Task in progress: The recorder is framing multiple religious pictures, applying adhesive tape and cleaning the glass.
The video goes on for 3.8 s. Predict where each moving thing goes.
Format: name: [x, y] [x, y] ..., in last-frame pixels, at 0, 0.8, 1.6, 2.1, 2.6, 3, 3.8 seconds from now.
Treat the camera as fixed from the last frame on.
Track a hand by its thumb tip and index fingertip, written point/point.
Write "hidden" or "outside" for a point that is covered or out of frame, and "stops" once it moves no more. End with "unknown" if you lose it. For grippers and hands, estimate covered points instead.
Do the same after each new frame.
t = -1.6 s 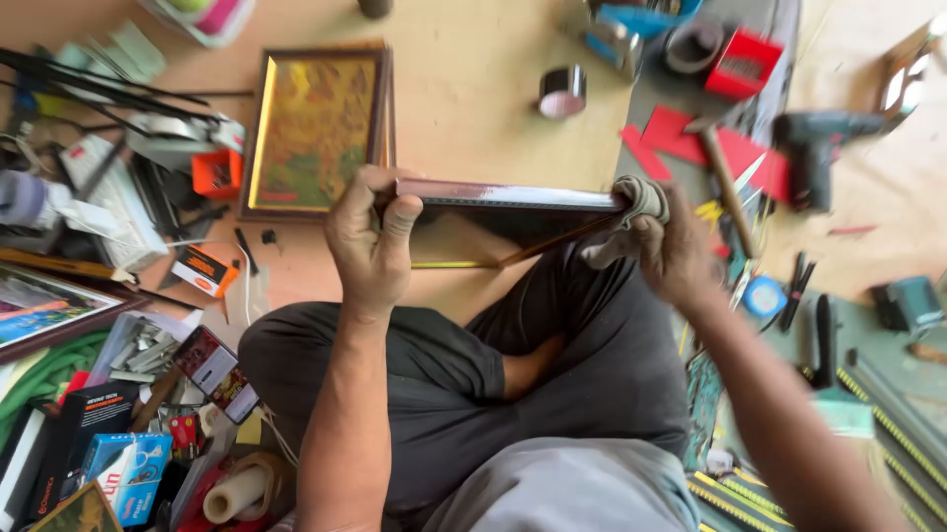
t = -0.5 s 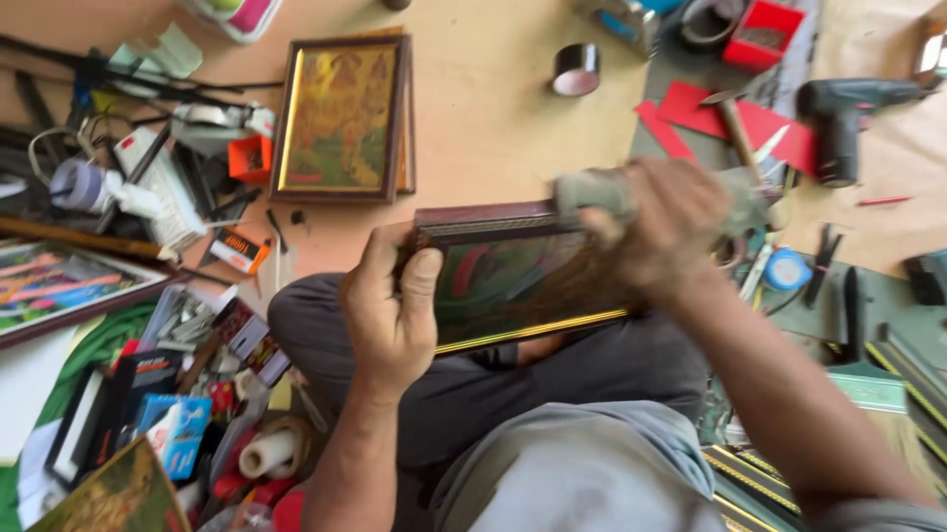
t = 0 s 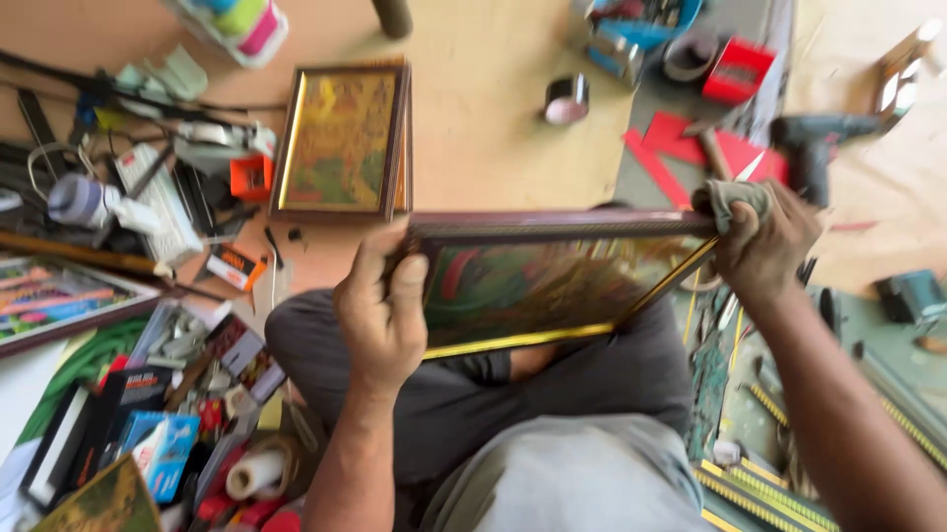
picture frame with wood-grain back: [555, 281] [597, 263] [641, 242] [510, 303] [526, 313] [511, 297] [544, 310]
grey cleaning cloth: [732, 204] [605, 169] [886, 267] [676, 334] [687, 362] [421, 236] [733, 399]
left hand: [413, 253]/[413, 228] [563, 237]/[548, 215] [510, 185]/[511, 171] [348, 220]/[411, 215] [368, 279]/[398, 248] [358, 280]/[395, 249] [405, 248]/[423, 242]
right hand: [724, 199]/[719, 207] [663, 178]/[671, 155] [852, 280]/[834, 262] [658, 351]/[669, 308] [647, 375]/[651, 333] [454, 268]/[451, 217] [730, 416]/[744, 426]

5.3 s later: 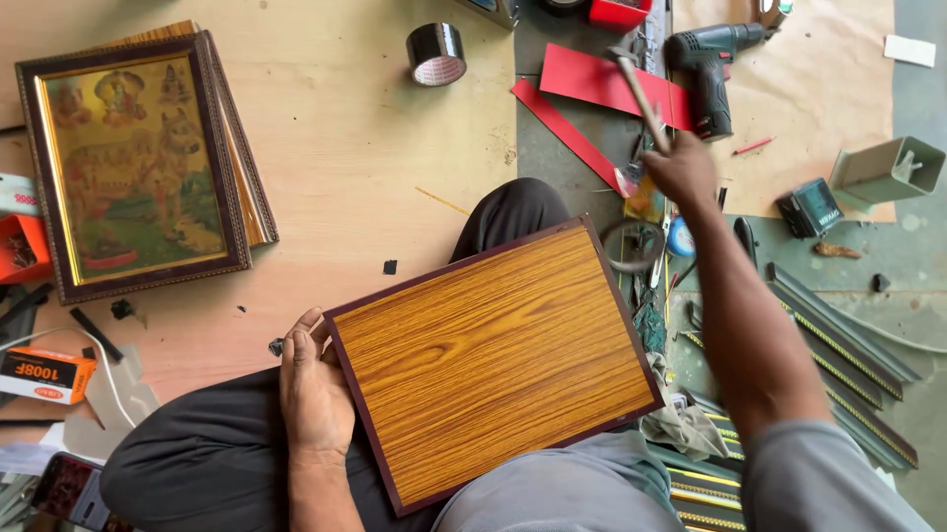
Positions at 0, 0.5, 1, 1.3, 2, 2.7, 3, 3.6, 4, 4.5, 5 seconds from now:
wooden-handled hammer: [641, 100] [778, 159] [769, 161] stops
yellow-handled scissors: [645, 192] [759, 239] [754, 233] [751, 229] [743, 220] stops
wide red card strip: [614, 86] [614, 86] [601, 79] [587, 53] [890, 369] [883, 380] stops
black tape roll: outside outside outside outside outside outside outside outside [673, 172] [635, 396] [683, 436]
left hand: [293, 332]/[317, 308] [295, 333]/[320, 312] [296, 331]/[320, 311] [297, 323]/[318, 305] [294, 332]/[312, 313] [280, 327]/[292, 310] [280, 315]/[295, 298] [282, 298]/[303, 283] [278, 326]/[279, 307] [637, 451]/[613, 388] [644, 435]/[652, 428]
right hand: [647, 156]/[670, 154] [778, 199]/[799, 199] [630, 113]/[632, 44] [627, 102]/[627, 24] [880, 338]/[934, 300] [625, 183]/[638, 179] [595, 109]/[603, 88] [569, 52]/[572, 48] [724, 159]/[709, 178] [739, 339]/[664, 342] [764, 344]/[708, 387]

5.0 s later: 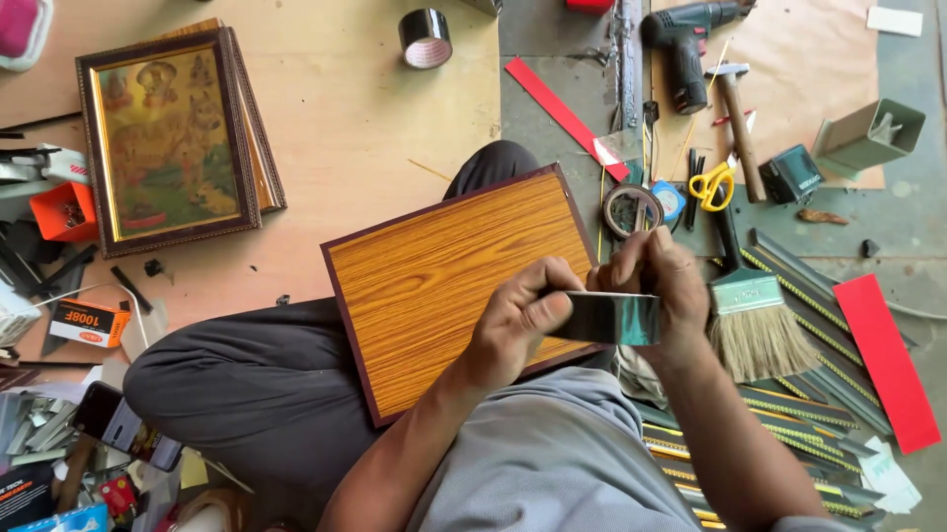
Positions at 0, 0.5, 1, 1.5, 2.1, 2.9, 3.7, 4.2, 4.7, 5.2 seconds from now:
black tape roll: [610, 316] [579, 262] [530, 250] [526, 254] [498, 247] [493, 260] hidden hidden hidden [634, 159]
left hand: [571, 309]/[581, 309] [605, 313]/[584, 267] [566, 292]/[553, 261] [562, 294]/[547, 261] [540, 284]/[531, 249] [519, 296]/[524, 251] [304, 285]/[309, 293] [301, 272]/[318, 283] [315, 269]/[326, 274] [305, 269]/[317, 275]
right hand: [672, 233]/[629, 274] [643, 246]/[622, 265] [584, 280]/[605, 255] [570, 288]/[590, 280] [561, 276]/[566, 248] [563, 324]/[561, 314] unknown

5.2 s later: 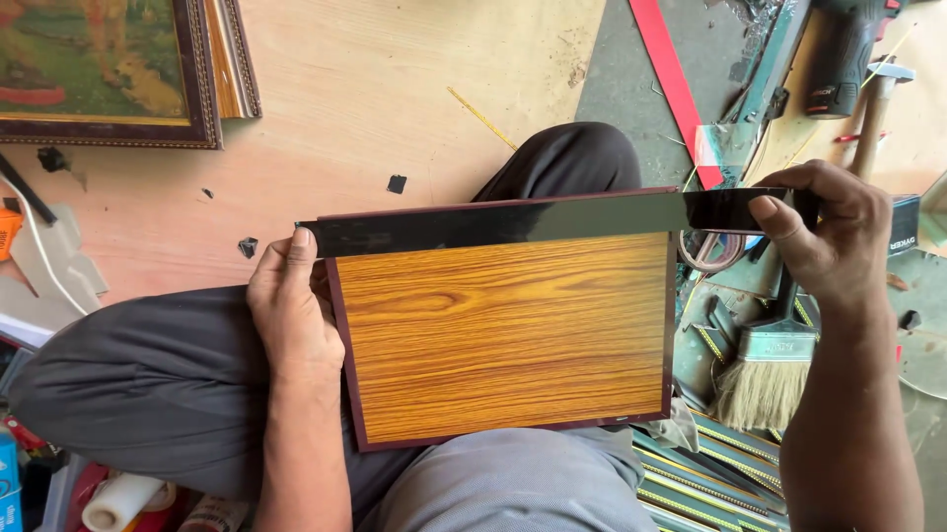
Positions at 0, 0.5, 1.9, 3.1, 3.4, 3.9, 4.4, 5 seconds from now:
picture frame with wood-grain back: [503, 318] [503, 318] [503, 318] [507, 326] [515, 324] [505, 323] [523, 322] [520, 342]
black tape roll: [792, 210] [769, 207] hidden [701, 181] stops
brown tape roll: [710, 248] [710, 248] [710, 248] [710, 248] [713, 247] [925, 217] [901, 213] [901, 213]
white utility knife: hidden hidden hidden hidden hidden [740, 256] [740, 256] [600, 260]
left hand: [298, 233]/[313, 242] [297, 233]/[311, 243] [298, 237]/[325, 231] [308, 249]/[315, 253] [312, 249]/[315, 250] stops
right hand: [756, 199]/[768, 201] [734, 200]/[747, 198] [314, 351]/[302, 261] [716, 173]/[756, 152] [677, 273]/[695, 268] [899, 243]/[903, 239] [702, 241]/[739, 231] [601, 322]/[609, 284]

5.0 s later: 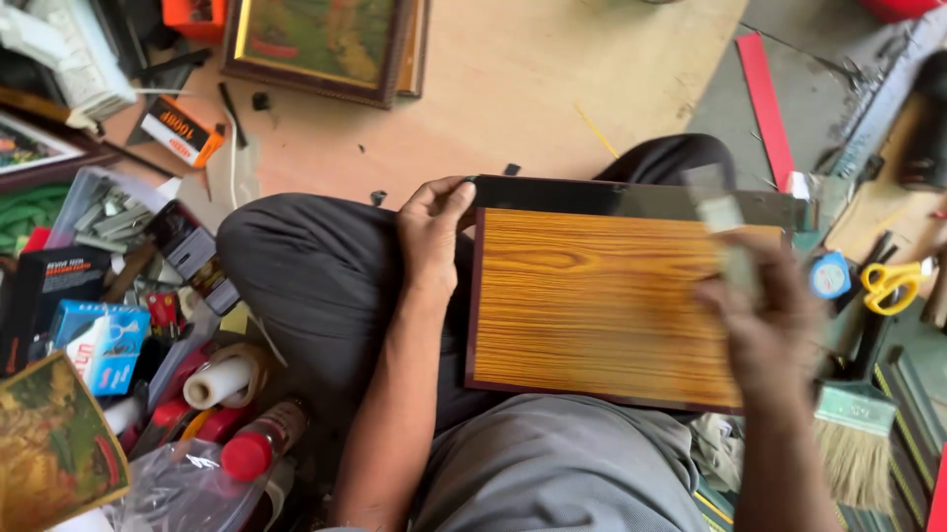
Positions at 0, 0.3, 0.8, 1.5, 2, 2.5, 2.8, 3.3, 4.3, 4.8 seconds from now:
picture frame with wood-grain back: [629, 293] [604, 295] [589, 286] [602, 286] [621, 284] [651, 260] [651, 254] [651, 254] [651, 254] [661, 246]
black tape roll: [812, 199] [812, 199] [812, 199] [812, 199] [812, 199] [812, 199] [812, 199] [780, 198] [899, 157] [890, 114]
white utility knife: [722, 229] [534, 233] [488, 217] [478, 214] [548, 220] outside [814, 288] [874, 306] [828, 272] [785, 359]
left hand: [466, 187]/[463, 179] [454, 185]/[454, 185] [451, 182]/[454, 187] [459, 194]/[457, 190] [499, 260]/[505, 251] [668, 247]/[675, 200] [774, 187]/[805, 139] [843, 194]/[796, 181] [900, 164]/[914, 150] [873, 138]/[902, 107]
right hand: [711, 284]/[727, 250] [556, 258]/[547, 245] [505, 249]/[499, 204] [491, 250]/[493, 197] [523, 286]/[529, 246] [875, 300]/[863, 298] [777, 296]/[779, 307] [830, 311]/[828, 323] [833, 290]/[834, 279] [794, 217]/[832, 175]

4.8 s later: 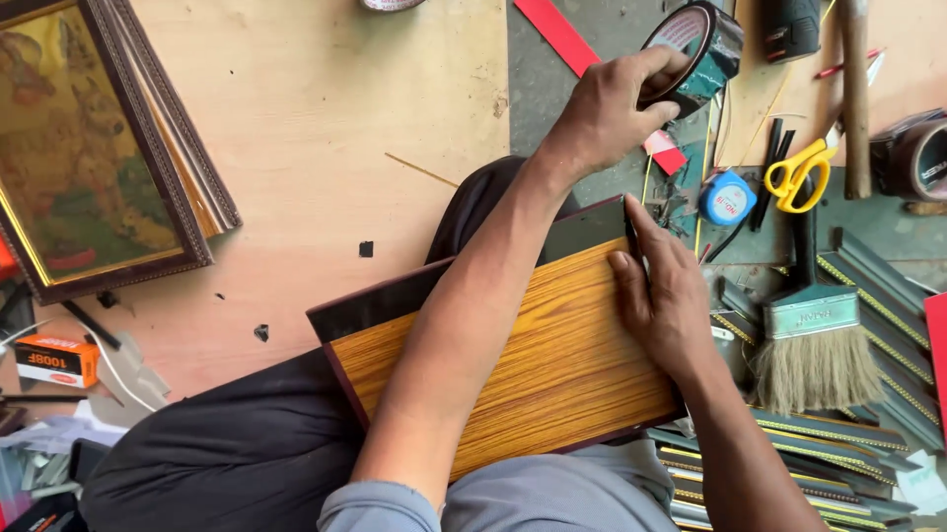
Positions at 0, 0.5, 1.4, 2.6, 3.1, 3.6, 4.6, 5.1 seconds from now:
picture frame with wood-grain back: [500, 340] [499, 353] [539, 329] [530, 353] stops
black tape roll: [691, 59] [663, 112] [460, 349] [518, 348] hidden hidden [769, 190] [740, 190]
left hand: [674, 111]/[686, 67] [652, 183]/[650, 141] [474, 381]/[468, 348] [458, 348]/[445, 347] [374, 243]/[379, 257] [387, 235]/[392, 250] [386, 218]/[388, 231] [385, 220]/[389, 228]
right hand: [614, 256]/[631, 198] [638, 273]/[625, 263] [635, 373]/[658, 336] [550, 374]/[567, 344] unknown

